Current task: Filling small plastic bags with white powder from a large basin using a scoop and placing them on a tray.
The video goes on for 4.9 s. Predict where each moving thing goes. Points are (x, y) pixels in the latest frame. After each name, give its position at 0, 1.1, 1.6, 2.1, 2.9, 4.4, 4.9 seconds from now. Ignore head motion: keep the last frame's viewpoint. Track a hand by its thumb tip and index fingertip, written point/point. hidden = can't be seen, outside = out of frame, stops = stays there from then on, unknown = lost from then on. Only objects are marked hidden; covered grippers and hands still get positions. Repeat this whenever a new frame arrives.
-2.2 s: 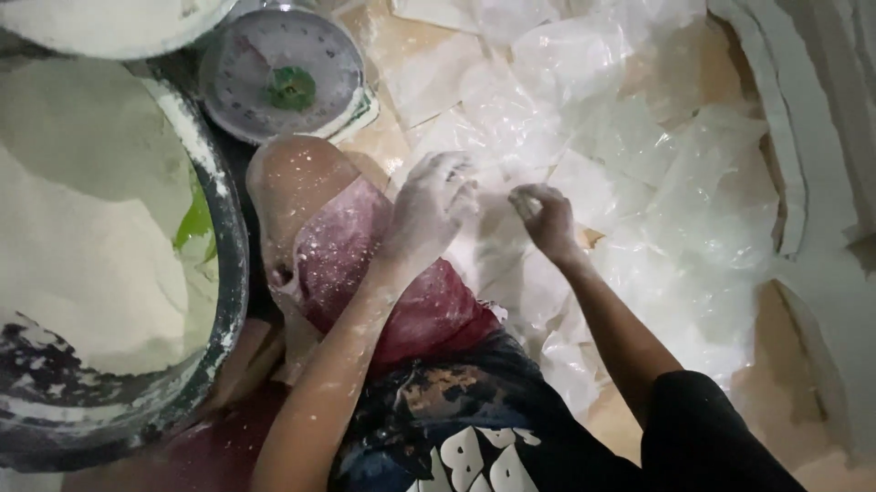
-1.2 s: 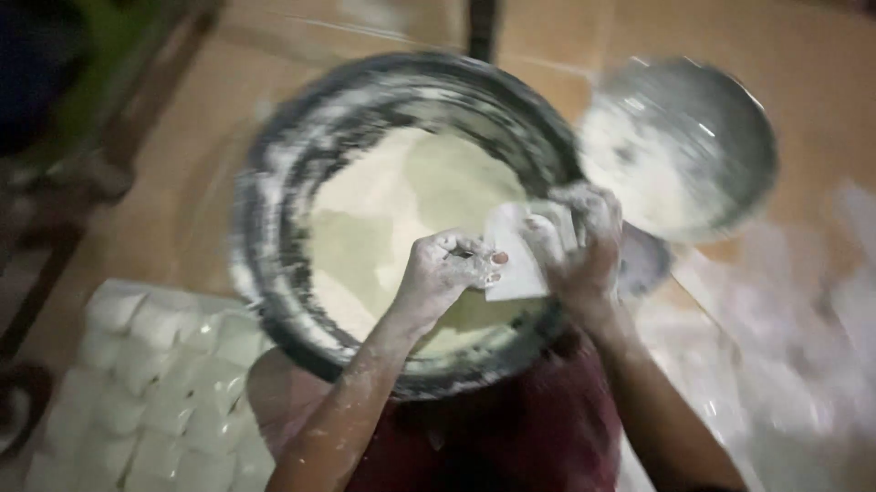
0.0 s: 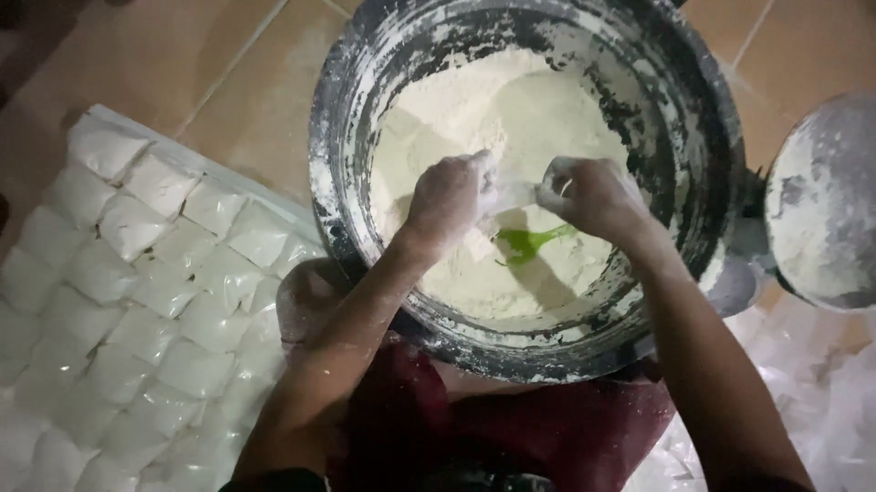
green plastic scoop: (524, 243) (523, 132) (484, 218) (499, 217) (520, 214) (570, 243) (521, 228)
small clear plastic bag: (509, 195) (447, 103) (451, 102) (464, 125) (495, 159) (512, 213) (512, 224)
left hand: (490, 188)/(490, 175) (433, 105)/(419, 104) (436, 105)/(424, 106) (449, 128)/(433, 124) (479, 150)/(467, 148) (504, 213)/(505, 207) (512, 212)/(516, 202)
right hand: (540, 197)/(549, 193) (554, 155)/(559, 163) (521, 203)/(527, 207) (537, 221)/(533, 213) (542, 218)/(550, 221) (587, 261)/(603, 269) (535, 215)/(550, 223)

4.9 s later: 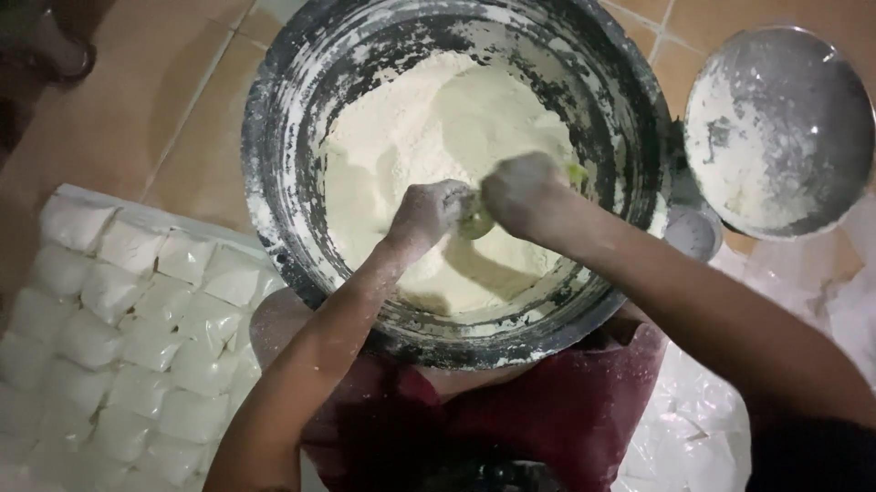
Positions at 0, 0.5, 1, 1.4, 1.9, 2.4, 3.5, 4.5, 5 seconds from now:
green plastic scoop: (478, 219) (498, 142) (505, 240) (484, 262) (510, 206) hidden (502, 252) stops
small clear plastic bag: (469, 216) (466, 205) (463, 195) (465, 201) (467, 210) (465, 227) (466, 210) (873, 153) (806, 169)
left hand: (466, 205)/(470, 195) (464, 203)/(466, 212) (455, 187)/(460, 189) (454, 204)/(455, 204) (464, 212)/(469, 205) (461, 211)/(468, 209) (447, 201)/(439, 201) outside (829, 125)/(809, 130)
right hand: (489, 203)/(505, 208) (469, 187)/(473, 180) (522, 218)/(538, 228) (512, 258)/(515, 255) (536, 207)/(537, 211) (470, 188)/(475, 187) (493, 203)/(501, 221) outside outside

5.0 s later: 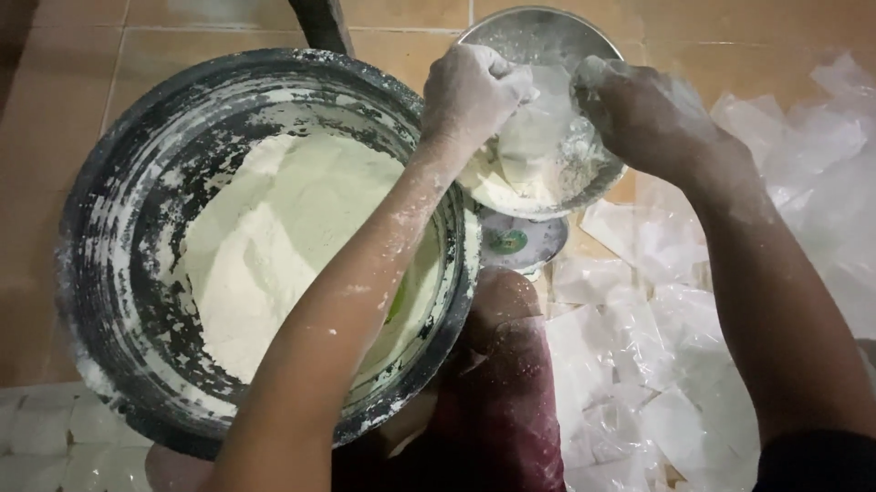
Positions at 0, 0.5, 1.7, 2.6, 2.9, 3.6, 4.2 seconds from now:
green plastic scoop: (397, 301) (397, 301) (384, 296) (602, 40) (596, 39) (381, 301) (381, 301)
small clear plastic bag: (537, 126) (473, 164) (473, 164) (543, 122) (539, 121) (528, 132) (495, 99)
left hand: (522, 86)/(511, 96) (401, 128)/(397, 133) (265, 275)/(265, 260) (504, 33)/(513, 17) (493, 42)/(495, 23) (505, 104)/(513, 67) (459, 64)/(466, 74)
right hand: (591, 102)/(597, 100) (495, 162)/(482, 141) (400, 291)/(403, 281) (660, 39)/(681, 29) (663, 30)/(677, 23) (483, 189)/(507, 168) (544, 96)/(553, 92)

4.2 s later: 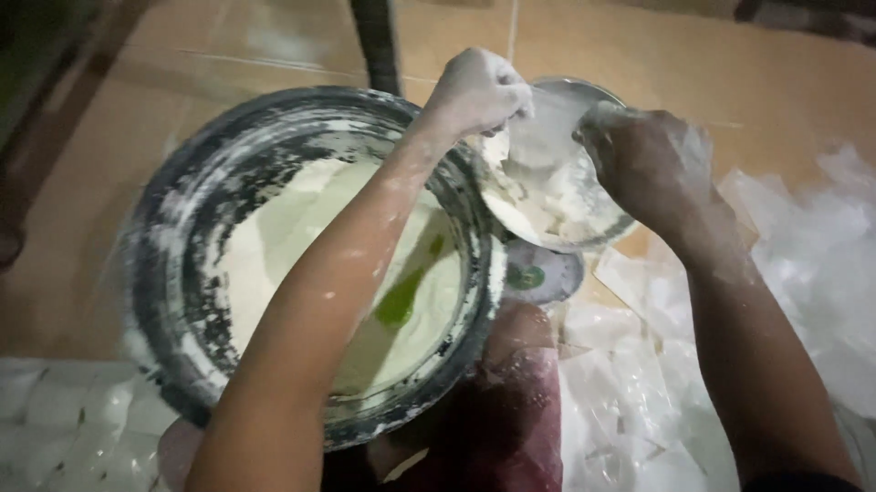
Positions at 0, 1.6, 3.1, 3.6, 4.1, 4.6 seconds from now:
small clear plastic bag: (545, 139) outside hidden hidden hidden hidden
small clear plastic bag: hidden hidden hidden hidden (645, 411) (417, 345)
left hand: (518, 107)/(522, 116) outside (621, 386)/(632, 370) (597, 373)/(603, 348) (631, 405)/(633, 389) (396, 354)/(387, 329)
right hand: (589, 141)/(597, 139) outside (650, 428)/(659, 415) (594, 405)/(600, 397) (648, 398)/(664, 372) (402, 297)/(422, 267)

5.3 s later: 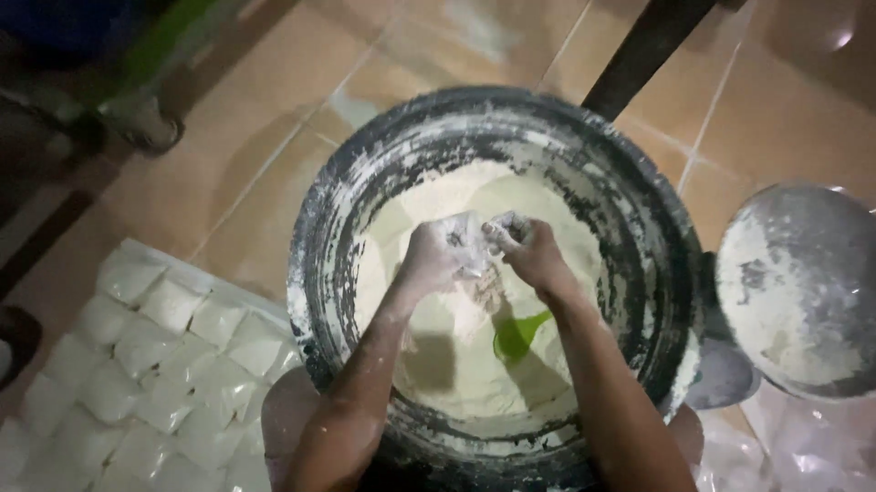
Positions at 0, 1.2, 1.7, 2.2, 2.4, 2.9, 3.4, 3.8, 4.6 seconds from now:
green plastic scoop: (517, 333) (519, 331) (511, 340) (470, 322) (487, 333) (523, 301) (520, 321) (517, 337) (523, 327)
small clear plastic bag: (479, 260) (464, 245) (467, 242) (465, 254) (468, 272) (479, 287) (463, 309) (491, 277) (489, 295)
left hand: (485, 255)/(473, 250) (454, 232)/(458, 226) (453, 226)/(454, 224) (462, 252)/(463, 245) (466, 269)/(466, 262) (483, 273)/(471, 273) (474, 238)/(473, 259) (483, 265)/(478, 256) (484, 275)/(485, 275)
right hand: (491, 227)/(493, 236) (540, 306)/(539, 300) (551, 324)/(552, 316) (489, 323)/(491, 323) (499, 345)/(495, 335) (550, 320)/(551, 316) (459, 277)/(459, 284) (546, 314)/(565, 325) (550, 350)/(551, 333)

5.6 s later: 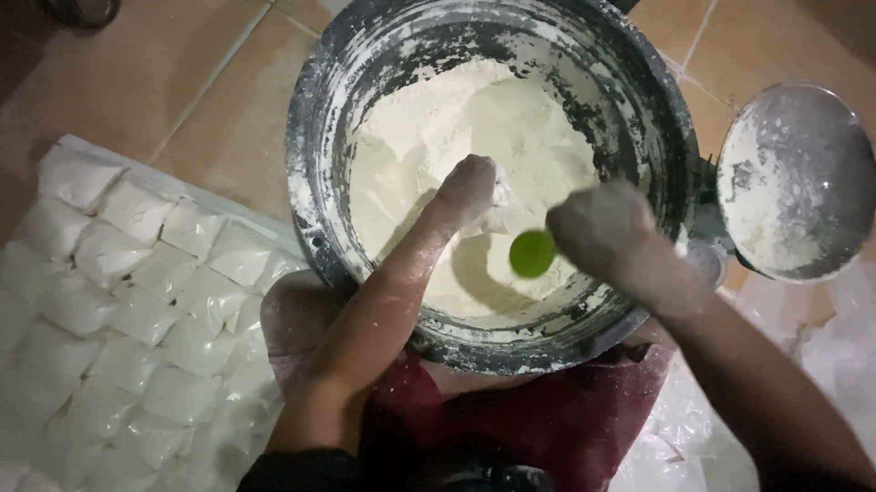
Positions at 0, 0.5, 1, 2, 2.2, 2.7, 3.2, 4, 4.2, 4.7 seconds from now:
green plastic scoop: (534, 251) (506, 266) (506, 266) (506, 266) (506, 266) (501, 270) (498, 262) outside outside outside
small clear plastic bag: (494, 202) (491, 218) (654, 187) (796, 215) (760, 214) (760, 214) (760, 214) (814, 221) (822, 219) (842, 213)
left hand: (498, 191)/(498, 198) (488, 190)/(480, 193) (687, 165)/(661, 160) (843, 163)/(811, 154) (763, 160)/(741, 160) (431, 199)/(436, 192) (455, 199)/(457, 186) (849, 119)/outside outside outside
right hand: (567, 228)/(580, 231) (531, 223)/(536, 227) (733, 215)/(729, 203) outside (822, 242)/(837, 220) (507, 254)/(522, 253) (541, 259)/(551, 255) outside outside outside

